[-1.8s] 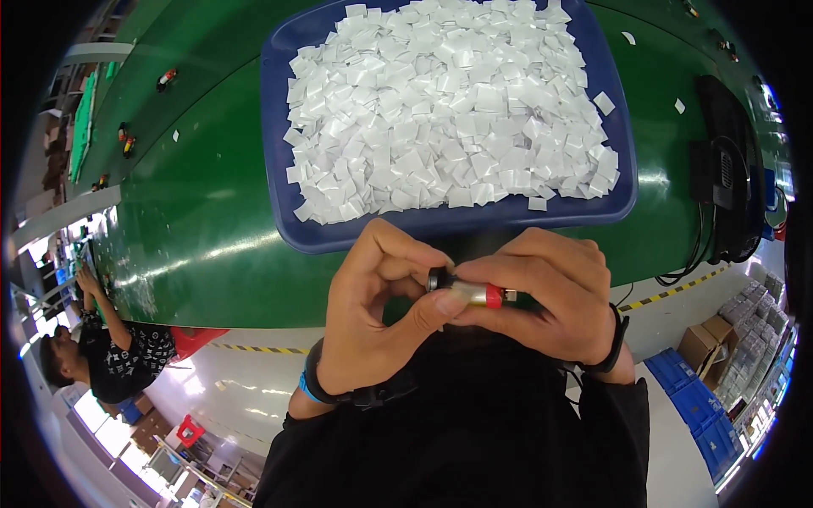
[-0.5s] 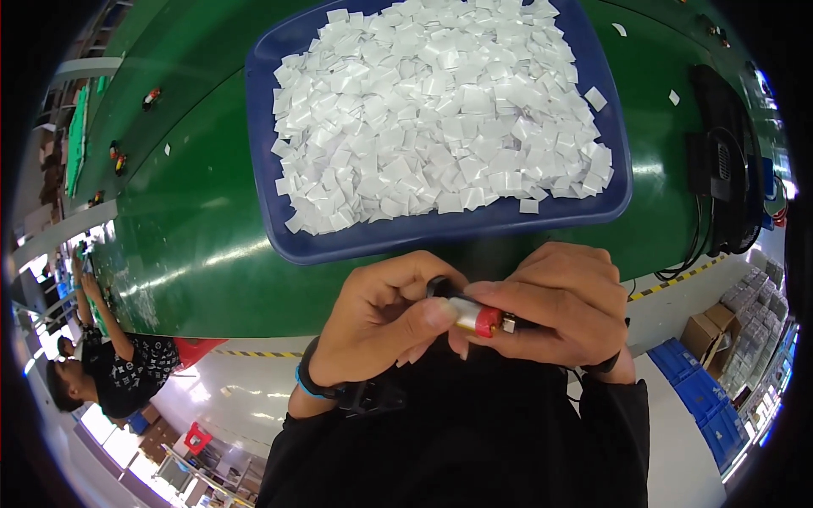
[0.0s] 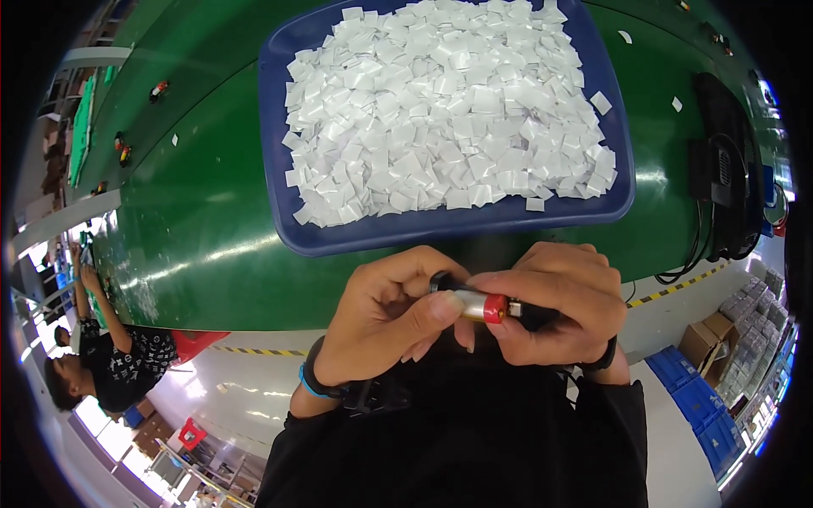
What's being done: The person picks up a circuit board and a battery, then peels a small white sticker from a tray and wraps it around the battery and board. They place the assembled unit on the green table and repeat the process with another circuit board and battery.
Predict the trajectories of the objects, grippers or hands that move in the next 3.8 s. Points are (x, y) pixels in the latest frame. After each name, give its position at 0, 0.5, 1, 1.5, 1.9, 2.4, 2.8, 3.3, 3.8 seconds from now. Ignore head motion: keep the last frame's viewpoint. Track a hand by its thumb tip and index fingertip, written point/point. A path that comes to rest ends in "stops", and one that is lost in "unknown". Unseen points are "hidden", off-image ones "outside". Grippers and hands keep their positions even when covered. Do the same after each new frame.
circuit board with battery: (473, 302) (455, 295) (444, 292) (457, 310) (469, 314) outside outside stops
circuit board with battery: hidden hidden hidden hidden hidden outside outside outside (475, 96)
left hand: (452, 294)/(467, 286) (432, 292)/(447, 279) (441, 313)/(437, 272) (469, 345)/(452, 283) (479, 346)/(470, 288) outside outside (390, 99)/(409, 96) (455, 155)/(457, 116)
right hand: (487, 312)/(484, 279) (475, 313)/(460, 272) (466, 317)/(454, 264) (488, 313)/(484, 279) (499, 312)/(494, 284) (594, 103)/(575, 70) outside outside (500, 114)/(465, 84)

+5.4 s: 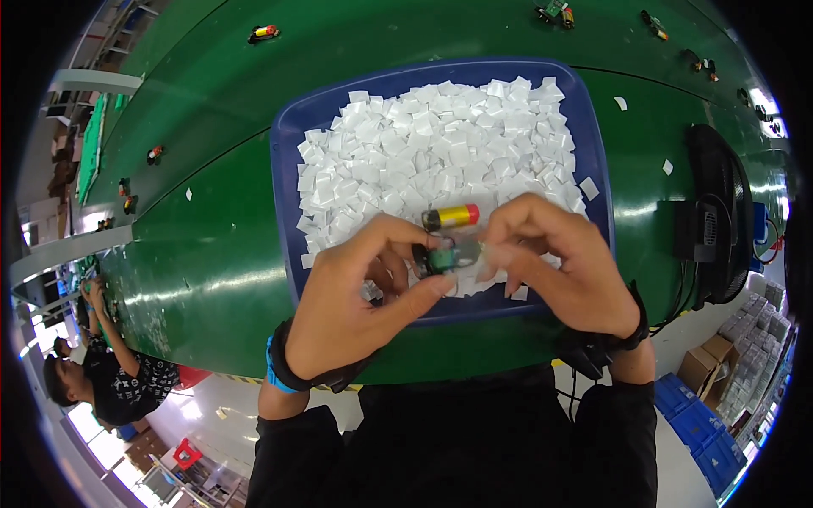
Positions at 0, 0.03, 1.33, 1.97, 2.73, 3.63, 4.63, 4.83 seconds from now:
circuit board with battery: (447, 239) (444, 235) (442, 285) (443, 290) (450, 266) (444, 241) (461, 245) (465, 244)
left hand: (442, 284)/(427, 244) (438, 281)/(423, 240) (434, 299)/(437, 281) (437, 304)/(438, 288) (438, 253)/(446, 241) (444, 265)/(455, 227) (447, 262)/(446, 215) (452, 266)/(456, 217)
right hand: (493, 254)/(487, 237) (502, 244)/(495, 224) (480, 310)/(479, 291) (481, 306)/(479, 300) (480, 293)/(483, 275) (486, 248)/(481, 236) (481, 278)/(495, 241) (478, 275)/(489, 241)

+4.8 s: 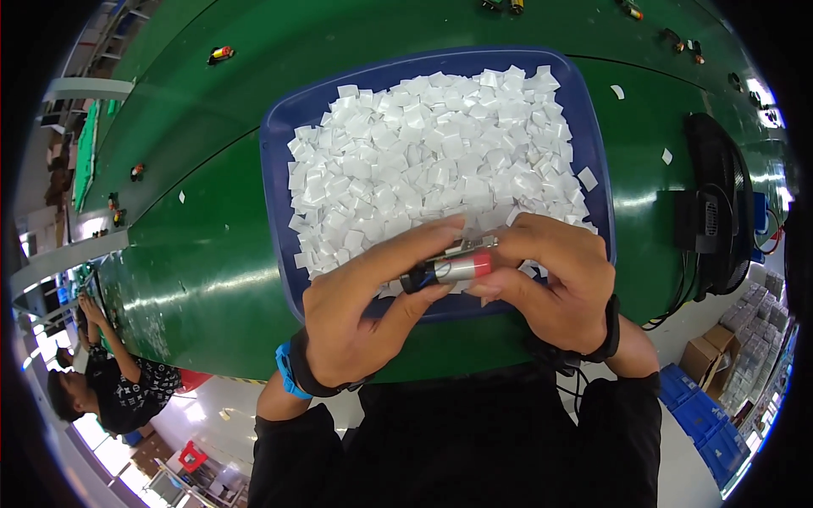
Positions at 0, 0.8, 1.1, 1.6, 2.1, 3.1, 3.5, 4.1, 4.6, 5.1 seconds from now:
circuit board with battery: (448, 265) (445, 255) (446, 278) (370, 7) (356, 13) (328, 26) stops
circuit board with battery: (502, 5) (502, 5) (502, 5) (502, 5) (461, 3) (459, 237) (448, 231) (453, 226) stops
small white sticker: hidden hidden hidden hidden (489, 194) (480, 234) (476, 249) (472, 243) (466, 234) hidden
left hand: (440, 283)/(441, 230) (443, 273)/(450, 228) (447, 298)/(462, 264) (361, 18)/(365, 32) outside (444, 257)/(425, 249) (428, 260)/(407, 221) (452, 281)/(435, 232) (446, 272)/(426, 227) (451, 281)/(434, 231)
right hand: (468, 292)/(480, 255) (473, 271)/(478, 233) (464, 298)/(462, 268) (501, 240)/(505, 179) (503, 208)/(501, 183) (485, 255)/(485, 236) (487, 265)/(488, 249) (487, 248)/(490, 225) (497, 240)/(497, 226) (487, 247)/(487, 233)

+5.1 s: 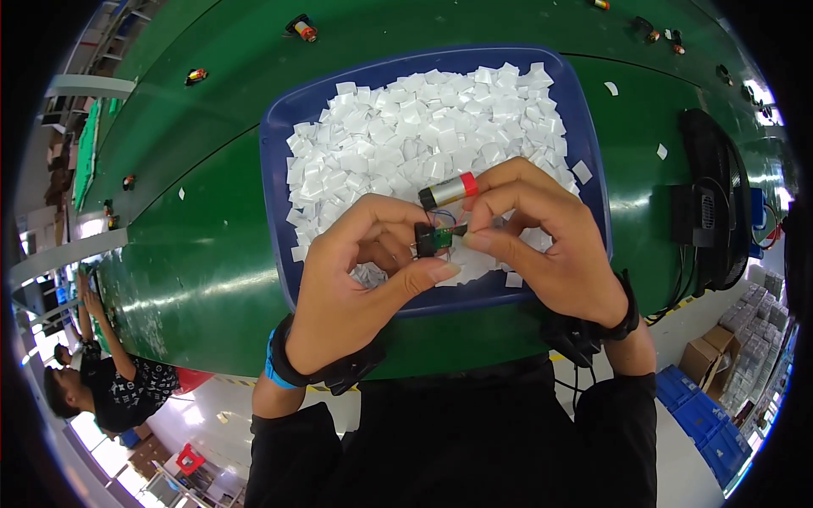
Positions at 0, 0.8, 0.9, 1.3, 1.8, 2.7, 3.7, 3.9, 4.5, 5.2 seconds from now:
circuit board with battery: (445, 217) (463, 236) (463, 241) (467, 305) (470, 319) (452, 253) (439, 232) (426, 224) (435, 239) (439, 245)
left hand: (443, 273)/(425, 222) (445, 280)/(437, 237) (446, 280)/(440, 239) (446, 344)/(456, 290) (450, 368)/(458, 310) (435, 256)/(457, 226) (441, 258)/(443, 210) (429, 247)/(421, 192) (442, 264)/(431, 211) (443, 268)/(437, 220)
right hand: (480, 237)/(480, 222) (483, 253)/(480, 210) (484, 260)/(481, 218) (496, 317)/(502, 279) (492, 321)/(512, 305) (474, 281)/(483, 271) (474, 254)/(480, 223) (474, 261)/(492, 209) (475, 255)/(482, 218) (476, 250)/(487, 207)

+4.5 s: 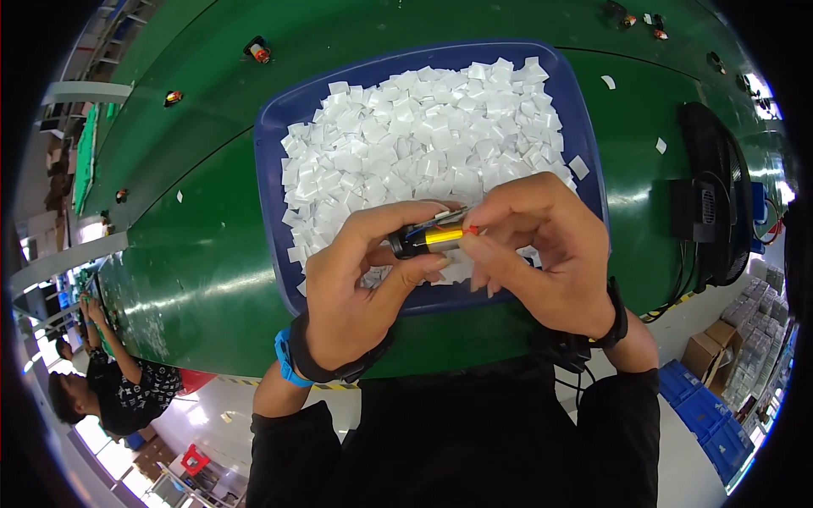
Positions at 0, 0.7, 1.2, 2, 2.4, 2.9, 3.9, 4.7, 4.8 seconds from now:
circuit board with battery: (432, 236) (438, 242) (434, 238) (439, 252) (447, 247) (439, 249) (418, 255) hidden hidden
left hand: (439, 261)/(428, 208) (441, 265)/(434, 217) (432, 266)/(440, 214) (442, 272)/(429, 233) (443, 270)/(433, 228) (445, 278)/(441, 225) (427, 262)/(431, 234) outside outside
right hand: (472, 252)/(479, 214) (474, 247)/(484, 203) (466, 275)/(484, 201) (483, 260)/(472, 220) (486, 245)/(467, 217) (471, 265)/(472, 224) (465, 273)/(468, 221) (485, 220)/(480, 201) (478, 221)/(472, 201)

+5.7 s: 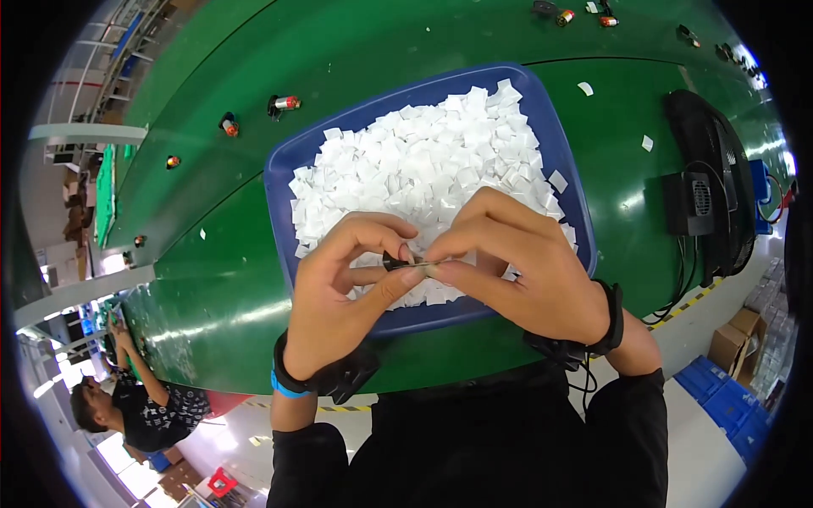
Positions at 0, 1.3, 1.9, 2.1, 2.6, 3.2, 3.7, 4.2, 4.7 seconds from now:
circuit board with battery: (406, 263) (445, 243) (439, 237) (430, 232) (453, 260) (442, 275) (446, 304) (450, 304) (455, 320)
left hand: (416, 274)/(401, 251) (393, 273)/(388, 243) (420, 270)/(411, 245) (412, 266)/(402, 242) (422, 288)/(419, 262) (420, 288)/(421, 268) (412, 300)/(426, 292) (398, 287)/(423, 293) (390, 321)/(406, 309)
right hand: (449, 271)/(445, 250) (465, 274)/(457, 257) (458, 258)/(460, 245) (482, 231)/(485, 214) (459, 278)/(444, 245) (467, 279)/(453, 269) (456, 303)/(454, 296) (452, 301)/(459, 294) (455, 323)/(457, 311)

